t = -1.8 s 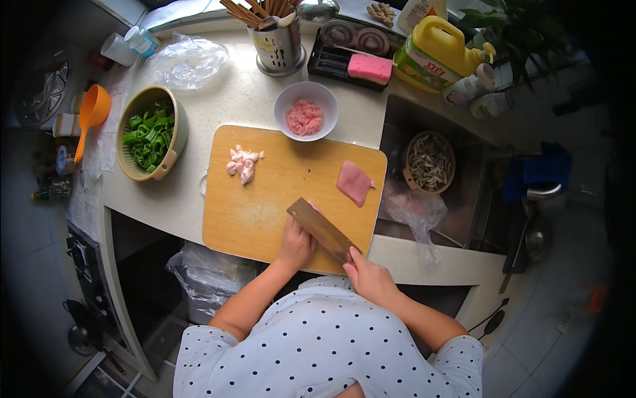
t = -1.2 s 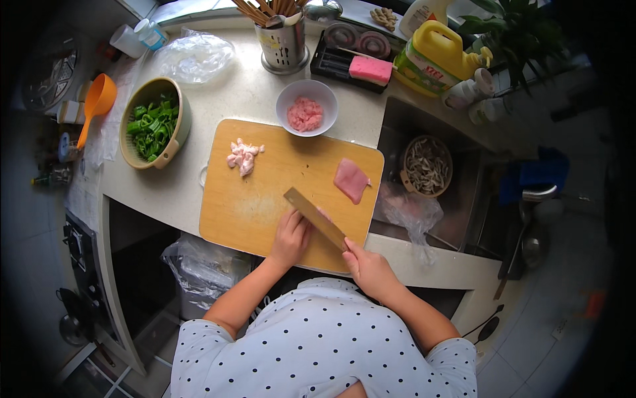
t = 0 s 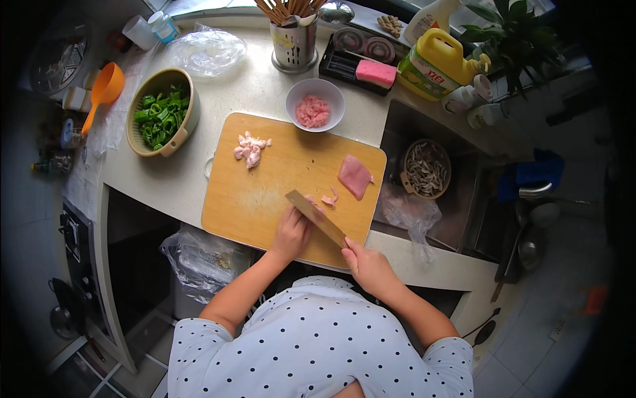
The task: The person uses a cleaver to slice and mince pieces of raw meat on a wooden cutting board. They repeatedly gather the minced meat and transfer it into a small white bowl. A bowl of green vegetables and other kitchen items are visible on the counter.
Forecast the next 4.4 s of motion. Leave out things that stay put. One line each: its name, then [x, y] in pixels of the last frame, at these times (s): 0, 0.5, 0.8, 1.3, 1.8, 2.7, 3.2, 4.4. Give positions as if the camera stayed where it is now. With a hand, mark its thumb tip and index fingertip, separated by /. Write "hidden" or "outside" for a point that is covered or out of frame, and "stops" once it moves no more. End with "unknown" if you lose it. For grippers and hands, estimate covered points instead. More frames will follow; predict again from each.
steel cleaver: [319, 220] [329, 195] [320, 224] [320, 210] [316, 204] [312, 195] [269, 195] [291, 218]
small piece of raw pink meat: [312, 207] [314, 217] [311, 211] [306, 213] [300, 209] [294, 209] [292, 202] [293, 211]
left hand: [309, 222]/[313, 209] [310, 223]/[312, 212] [310, 224]/[312, 210] [308, 225]/[310, 215] [297, 213]/[297, 201] [291, 215]/[294, 206] [294, 218]/[296, 206] [287, 220]/[289, 210]
right hand: [344, 251]/[349, 240] [342, 234]/[345, 222] [338, 254]/[343, 242] [347, 243]/[349, 232] [334, 232]/[335, 226] [328, 230]/[332, 219] [300, 224]/[305, 213] [316, 244]/[321, 236]

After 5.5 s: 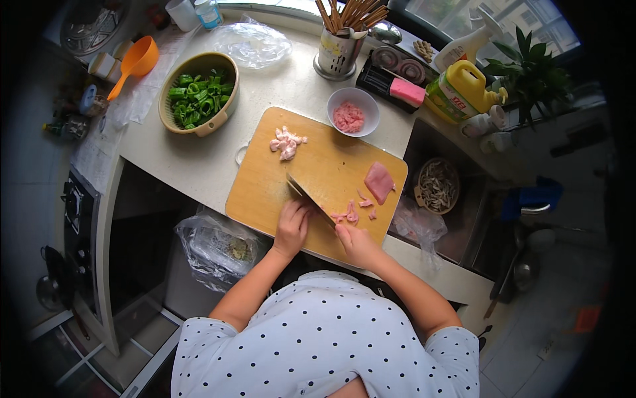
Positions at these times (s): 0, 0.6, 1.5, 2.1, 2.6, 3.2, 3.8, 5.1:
steel cleaver: [313, 201] [312, 196] [346, 179] [404, 190] [384, 200] [359, 203] [355, 202] [324, 176]
small piece of raw pink meat: [310, 210] [314, 199] [320, 182] [320, 208] [339, 206] [328, 195] hidden [332, 186]
left hand: [306, 214]/[309, 206] [307, 209]/[309, 202] [316, 187]/[334, 187] [360, 218]/[362, 195] [340, 206]/[338, 194] [328, 199]/[328, 189] [330, 196]/[330, 184] [328, 200]/[333, 191]
right hand: [335, 226]/[337, 233] [332, 223]/[333, 231] [374, 199]/[361, 224] [424, 215]/[408, 245] [401, 230]/[388, 245] [368, 246]/[371, 231] [364, 246]/[366, 229] [345, 212]/[347, 216]

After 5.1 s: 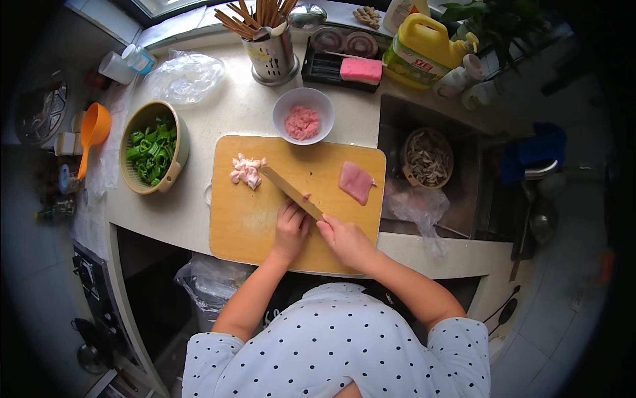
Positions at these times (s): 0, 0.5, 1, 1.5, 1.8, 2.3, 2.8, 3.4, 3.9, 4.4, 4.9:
steel cleaver: [293, 194] [310, 212] [312, 222] [317, 205] [315, 220] [323, 194] [322, 210] [313, 196] [279, 195] [305, 222] [313, 209]
small piece of raw pink meat: [306, 199] [308, 207] [307, 212] [306, 210] [302, 214] [306, 212] [306, 212] [308, 214] [307, 212] [301, 217] [296, 224]
left hand: [306, 214]/[308, 205] [305, 217]/[305, 210] [300, 218]/[302, 209] [301, 214]/[302, 208] [302, 217]/[301, 212] [309, 215]/[307, 209] [299, 218]/[299, 211] [301, 219]/[300, 212] [303, 222]/[304, 214] [301, 224]/[297, 216] [302, 220]/[297, 213]
right hand: [323, 226]/[329, 227] [334, 242]/[339, 243] [341, 251]/[345, 248] [339, 234]/[341, 233] [344, 251]/[347, 250] [348, 225]/[349, 239] [349, 240]/[347, 241] [335, 227]/[335, 227] [308, 226]/[312, 226] [333, 249]/[334, 246] [338, 233]/[332, 245]

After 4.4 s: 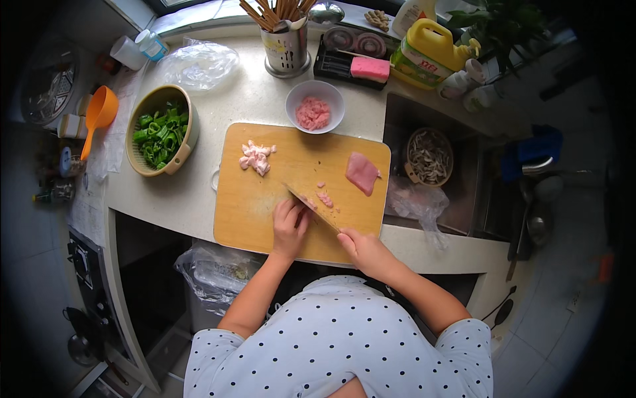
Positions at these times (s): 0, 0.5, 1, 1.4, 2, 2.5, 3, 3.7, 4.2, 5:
steel cleaver: [313, 209] [321, 197] [314, 209] [301, 199] [319, 205] [313, 190] [296, 196] [288, 198] [314, 206] [302, 215]
small piece of raw pink meat: [308, 205] [302, 211] [307, 206] [296, 209] [307, 212] [307, 212] [300, 211] [301, 218] [299, 212] [293, 218]
right hand: [340, 236]/[339, 234] [344, 222]/[337, 234] [339, 237]/[341, 240] [326, 225]/[329, 227] [344, 233]/[342, 231] [335, 218]/[334, 220] [322, 223]/[325, 224] [315, 225]/[319, 222] [340, 227]/[340, 235] [329, 241]/[334, 234]

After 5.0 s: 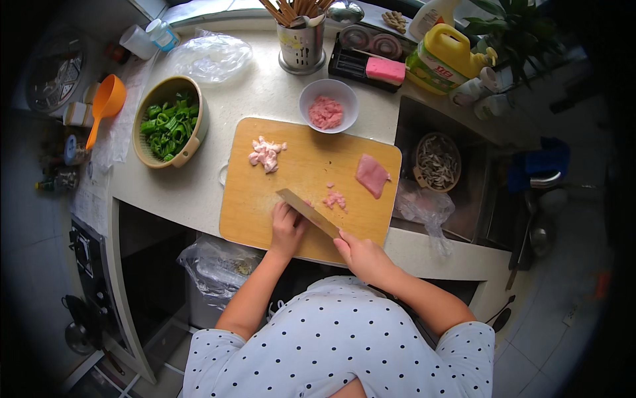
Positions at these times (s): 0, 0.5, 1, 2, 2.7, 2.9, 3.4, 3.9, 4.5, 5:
steel cleaver: [309, 214] [317, 196] [318, 213] [328, 212] [326, 210] [329, 210] [315, 203] [340, 203] [334, 206] [326, 209]
small piece of raw pink meat: [300, 217] [302, 215] [301, 211] [305, 205] [305, 203] [305, 204] [298, 204] [302, 209] [303, 209] [297, 205]
left hand: [304, 218]/[305, 203] [303, 223]/[300, 213] [306, 213]/[306, 206] [309, 204]/[309, 198] [304, 201]/[303, 197] [303, 199]/[302, 195] [302, 197]/[300, 196] [302, 191]/[308, 189] [298, 201]/[299, 197] [299, 202]/[295, 196]
right hand: [335, 242]/[340, 235] [345, 222]/[342, 226] [344, 240]/[344, 237] [354, 238]/[351, 236] [354, 241]/[350, 239] [357, 239]/[354, 240] [340, 231]/[339, 233] [366, 234]/[363, 244] [361, 233]/[361, 247] [353, 238]/[350, 240]

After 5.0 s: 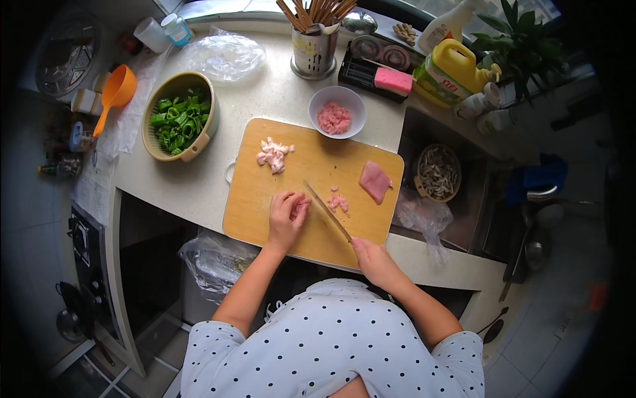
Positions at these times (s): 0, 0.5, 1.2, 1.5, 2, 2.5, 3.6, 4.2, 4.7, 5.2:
steel cleaver: [329, 212] [319, 215] [316, 214] [290, 194] [328, 198] [319, 219] [312, 195] [287, 192] [316, 198] [283, 193]
left hand: [303, 204]/[299, 198] [302, 207]/[304, 198] [301, 210]/[301, 202] [301, 211]/[301, 204] [301, 214]/[296, 206] [303, 212]/[301, 206] [303, 213]/[303, 207] [299, 210]/[300, 204] [302, 206]/[294, 200] [296, 216]/[295, 208]
right hand: [354, 241]/[351, 243] [343, 245]/[346, 240] [344, 240]/[344, 242] [316, 221]/[317, 224] [354, 226]/[353, 237] [344, 241]/[343, 245] [334, 220]/[334, 228] [315, 222]/[317, 226] [342, 226]/[344, 236] [312, 223]/[314, 229]

